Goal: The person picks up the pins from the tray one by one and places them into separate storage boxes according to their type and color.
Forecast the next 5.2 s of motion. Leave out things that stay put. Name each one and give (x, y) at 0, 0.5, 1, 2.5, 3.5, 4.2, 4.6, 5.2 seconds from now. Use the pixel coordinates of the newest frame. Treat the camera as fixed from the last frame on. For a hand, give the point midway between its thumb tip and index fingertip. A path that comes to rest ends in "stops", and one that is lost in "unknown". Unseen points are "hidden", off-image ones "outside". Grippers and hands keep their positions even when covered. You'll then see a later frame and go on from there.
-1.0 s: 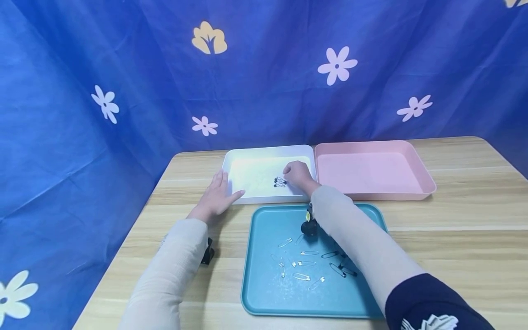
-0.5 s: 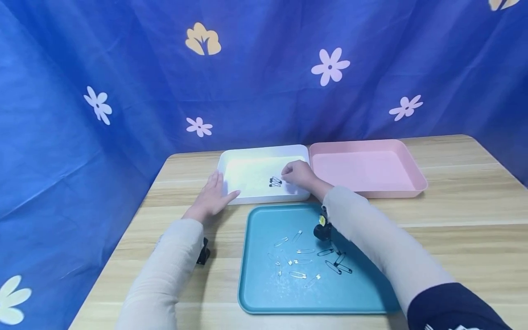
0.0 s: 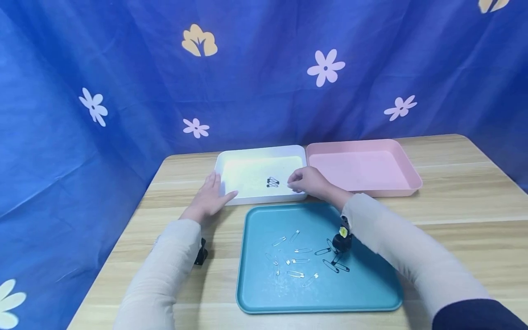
black safety pin: (331, 246) (331, 246) (331, 246) (335, 247) (332, 242) (300, 200) (281, 181) (266, 180)
right hand: (274, 185) (289, 198) (300, 217) (320, 246) (322, 239) (290, 201) (271, 182) (257, 179)

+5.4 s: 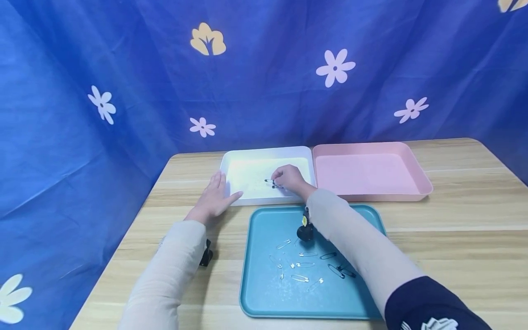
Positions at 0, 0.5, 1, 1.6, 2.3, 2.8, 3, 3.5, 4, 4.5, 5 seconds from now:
black safety pin: (328, 256) (328, 256) (328, 256) (328, 256) (328, 256) (328, 256) (328, 256) (328, 256) (328, 256) (324, 252) (311, 230)
right hand: (261, 181) (259, 182) (256, 179) (266, 181) (286, 193) (302, 217) (308, 227) (317, 250) (320, 255) (318, 250) (303, 231)

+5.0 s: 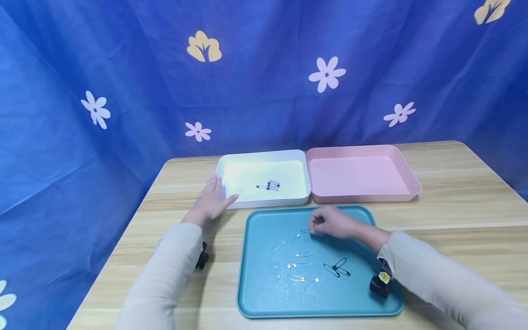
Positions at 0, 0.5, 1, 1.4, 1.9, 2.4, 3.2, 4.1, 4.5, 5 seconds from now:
black safety pin: (306, 231) (292, 206) (278, 189) (271, 183) (265, 182) stops
right hand: (298, 232) (282, 206) (269, 189) (263, 183) (258, 183) (257, 182) (265, 181) (295, 213) (309, 233) (321, 255)

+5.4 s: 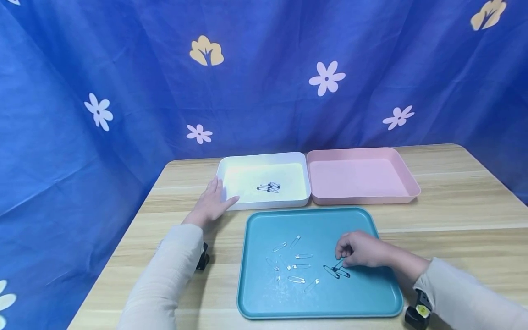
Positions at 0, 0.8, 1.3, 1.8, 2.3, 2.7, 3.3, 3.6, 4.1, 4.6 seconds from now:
black safety pin: (338, 264) (334, 258) (322, 237) (304, 213) (290, 193) (283, 180) (272, 180) (269, 179) stops
right hand: (328, 264) (327, 258) (314, 238) (294, 216) (281, 196) (274, 182) (263, 181) (259, 179) (258, 178) (265, 178)

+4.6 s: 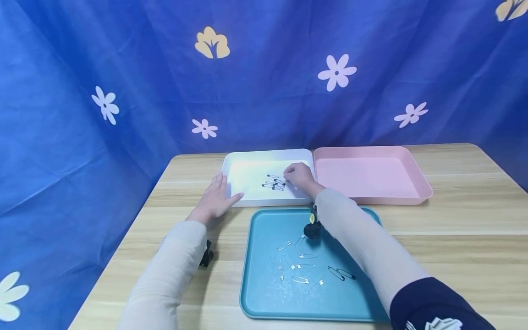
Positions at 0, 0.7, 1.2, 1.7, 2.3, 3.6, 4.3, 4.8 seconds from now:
black safety pin: (346, 274) (346, 274) (346, 274) (346, 274) (346, 274) (335, 252) (301, 208) (286, 184)
right hand: (270, 175) (285, 185) (299, 212) (311, 238) (327, 262) (325, 255) (291, 211) (278, 187)

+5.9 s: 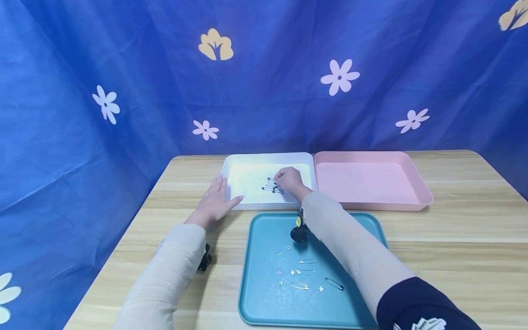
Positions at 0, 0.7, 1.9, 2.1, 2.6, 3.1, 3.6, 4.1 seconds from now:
right hand: (262, 181) (262, 180) (285, 206) (290, 219) (304, 248) (319, 275) (323, 285) (323, 281)

